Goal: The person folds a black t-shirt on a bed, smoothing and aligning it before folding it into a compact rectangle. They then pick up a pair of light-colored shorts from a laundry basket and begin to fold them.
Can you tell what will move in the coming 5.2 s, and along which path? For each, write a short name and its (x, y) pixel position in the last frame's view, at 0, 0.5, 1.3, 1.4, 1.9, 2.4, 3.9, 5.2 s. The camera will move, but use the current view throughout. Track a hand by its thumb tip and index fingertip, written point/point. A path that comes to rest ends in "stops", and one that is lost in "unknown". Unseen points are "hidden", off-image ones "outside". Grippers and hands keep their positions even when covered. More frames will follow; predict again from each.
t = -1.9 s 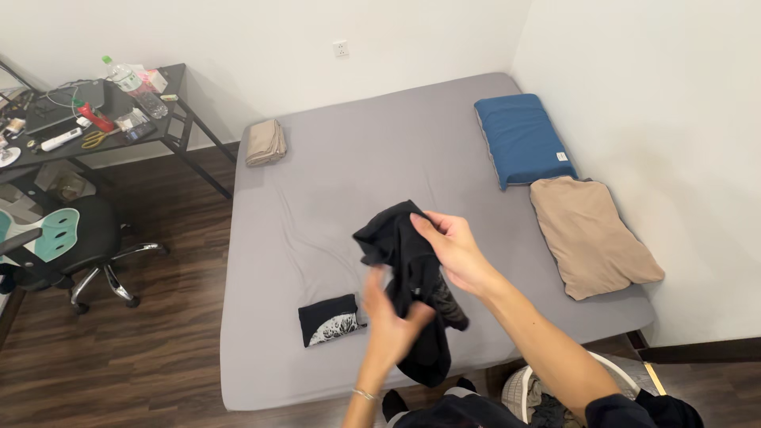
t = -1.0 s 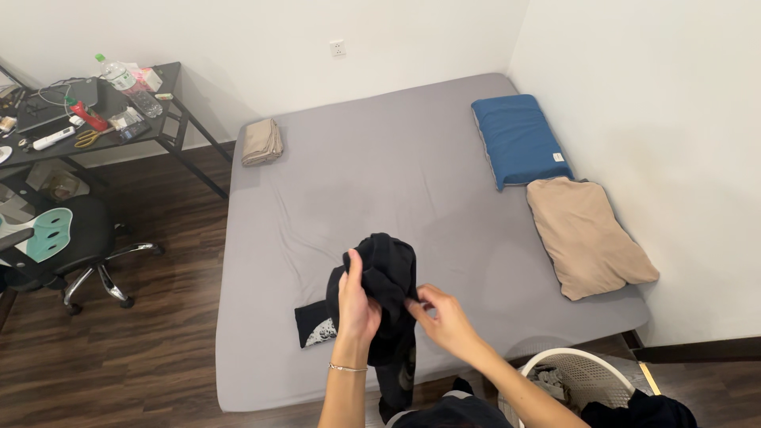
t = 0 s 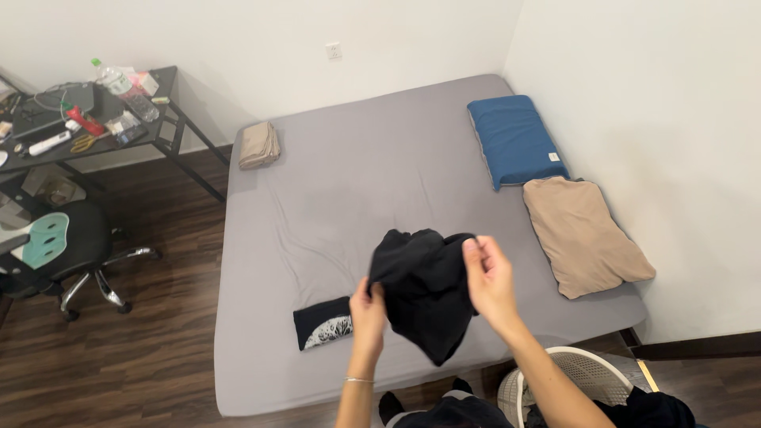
black t-shirt with orange and gray print: (424, 289) (398, 306) (417, 301) (425, 305) (405, 304) (410, 311) (463, 305) (386, 301)
left hand: (380, 279)/(387, 273) (366, 268)/(382, 261) (407, 283)/(378, 273) (403, 284)/(396, 283) (378, 275)/(393, 274) (389, 278)/(397, 280) (374, 272)/(394, 253) (347, 273)/(345, 260)
right hand: (468, 244)/(465, 256) (409, 302)/(416, 284) (432, 252)/(420, 261) (430, 249)/(419, 256) (411, 306)/(418, 280) (442, 268)/(429, 268) (565, 219)/(546, 246) (461, 264)/(450, 249)

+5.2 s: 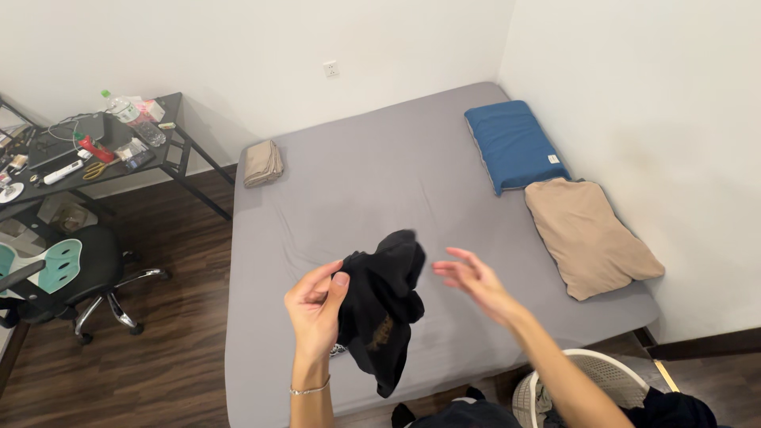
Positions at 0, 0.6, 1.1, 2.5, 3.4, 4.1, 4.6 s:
black t-shirt with orange and gray print: (383, 303) (384, 317) (406, 273) (437, 297) (421, 268) (396, 254) (441, 263)
left hand: (344, 277)/(341, 264) (339, 288)/(335, 272) (322, 274)/(317, 264) (363, 294)/(356, 279) (306, 229)/(306, 223) (339, 190)/(327, 197) (420, 253)/(392, 204)
right hand: (458, 266)/(448, 252) (419, 275)/(406, 267) (528, 204)/(527, 190) (497, 225)/(504, 216) (493, 218)/(494, 211) (485, 202)/(481, 173) (443, 194)/(444, 189)

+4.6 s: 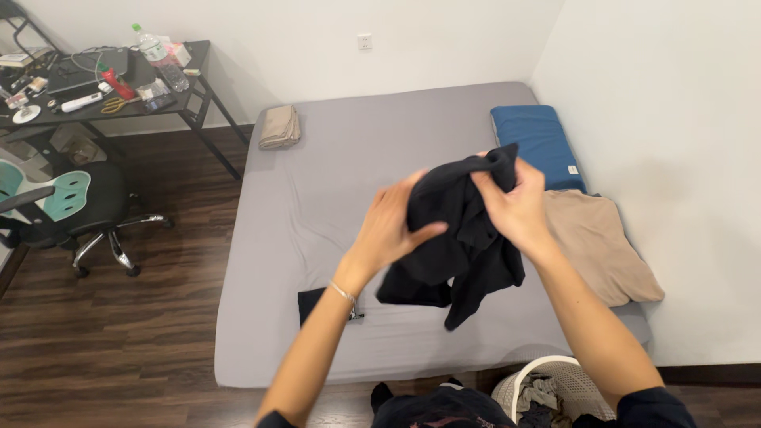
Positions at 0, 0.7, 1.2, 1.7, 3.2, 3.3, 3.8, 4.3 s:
black t-shirt with orange and gray print: (461, 238) (514, 213) (526, 242) (534, 233) (453, 275) (444, 271) (427, 239) (418, 236)
left hand: (440, 226)/(419, 173) (378, 237)/(376, 237) (337, 235)/(343, 237) (331, 248)/(333, 250) (398, 209)/(405, 201) (358, 193)/(365, 189) (321, 187)/(314, 186) (320, 196)/(316, 191)
right hand: (474, 168)/(475, 164) (606, 141)/(622, 131) (669, 165)/(667, 168) (664, 161)/(664, 165) (470, 256)/(473, 211) (496, 263)/(500, 208) (539, 199)/(533, 205) (548, 171)/(547, 182)

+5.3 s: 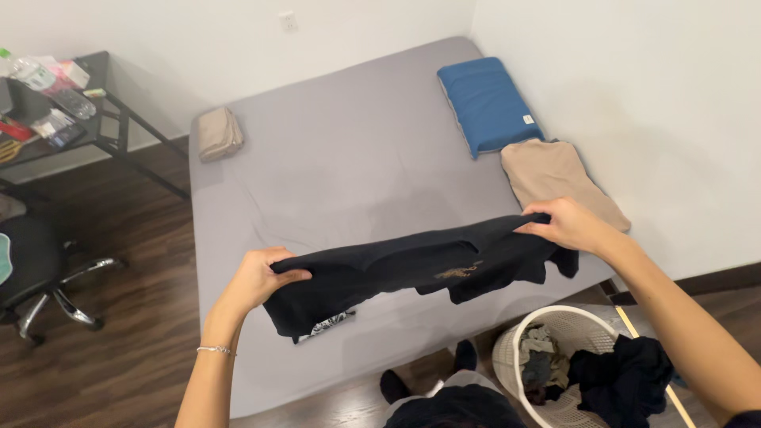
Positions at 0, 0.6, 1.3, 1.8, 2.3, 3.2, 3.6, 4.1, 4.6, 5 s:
black t-shirt with orange and gray print: (416, 264) (403, 186) (391, 207) (386, 237) (406, 244) (415, 255) (414, 258) stops
left hand: (308, 275)/(297, 271) (318, 191)/(317, 180) (346, 269)/(343, 248) (373, 309)/(366, 298) (355, 302)/(351, 301) (361, 297)/(358, 293) (354, 296)/(354, 301) (350, 302)/(347, 300) (368, 296)/(366, 288) (403, 302)/(403, 292)
right hand: (519, 232)/(524, 221) (475, 142)/(471, 138) (461, 225)/(453, 214) (452, 264)/(450, 260) (442, 224)/(447, 216) (396, 282)/(388, 272) (379, 288)/(372, 274) (377, 288)/(372, 276) (377, 285)/(373, 280) (380, 283)/(373, 280)

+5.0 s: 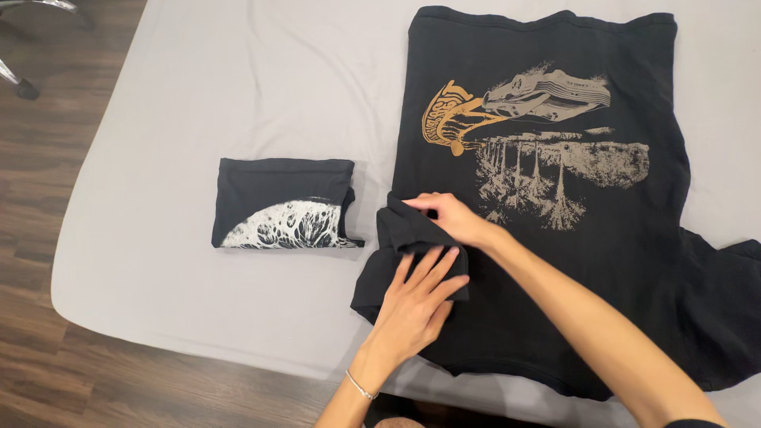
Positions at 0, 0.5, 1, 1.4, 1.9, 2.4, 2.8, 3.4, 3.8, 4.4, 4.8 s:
black t-shirt with orange and gray print: (537, 208) (546, 205) (551, 202) (556, 194) (549, 188) (543, 185) (545, 183) (541, 182) (538, 184) (533, 182) (529, 182)
left hand: (446, 304)/(463, 277) (421, 296)/(407, 267) (401, 307)/(393, 302) (397, 208)/(405, 196) (413, 209)/(410, 195) (413, 191)/(410, 188) (426, 171)/(420, 169) (416, 175)/(413, 174) (435, 205)/(430, 193) (435, 188)/(427, 180) (391, 179)/(373, 164)
right hand: (412, 222)/(399, 208) (425, 252)/(413, 219) (442, 215)/(439, 217) (447, 242)/(440, 232) (451, 249)/(446, 243) (447, 230)/(448, 222) (461, 214)/(472, 210) (445, 225)/(455, 219) (442, 229)/(455, 230) (450, 196)/(448, 199) (439, 240)/(448, 232)

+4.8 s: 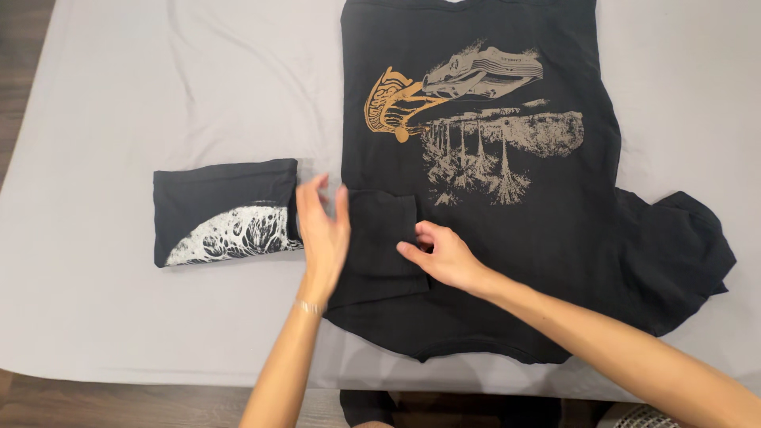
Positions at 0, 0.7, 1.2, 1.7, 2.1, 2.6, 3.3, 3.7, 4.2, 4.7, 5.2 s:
black t-shirt with orange and gray print: (478, 181) (497, 187) (494, 185) (460, 194) (474, 189) (472, 181) (471, 184) (477, 174) (476, 175) (481, 206) (523, 205)
left hand: (343, 193)/(325, 179) (382, 306)/(377, 286) (381, 310)/(378, 291) (422, 290)/(413, 278) (571, 251)/(584, 216) (601, 204)/(595, 172) (587, 140)/(577, 135) (612, 101)/(593, 84) (644, 153)/(635, 100) (600, 318)/(626, 278) (571, 198)/(591, 237)
right hand: (400, 247)/(410, 237) (406, 209)/(415, 220) (410, 241)/(411, 206) (685, 201)/(720, 191) (712, 254)/(713, 247) (693, 309)/(687, 299) (697, 249)/(671, 252) (690, 249)/(665, 259) (707, 259)/(684, 249) (704, 320)/(681, 311) (602, 254)/(598, 213)

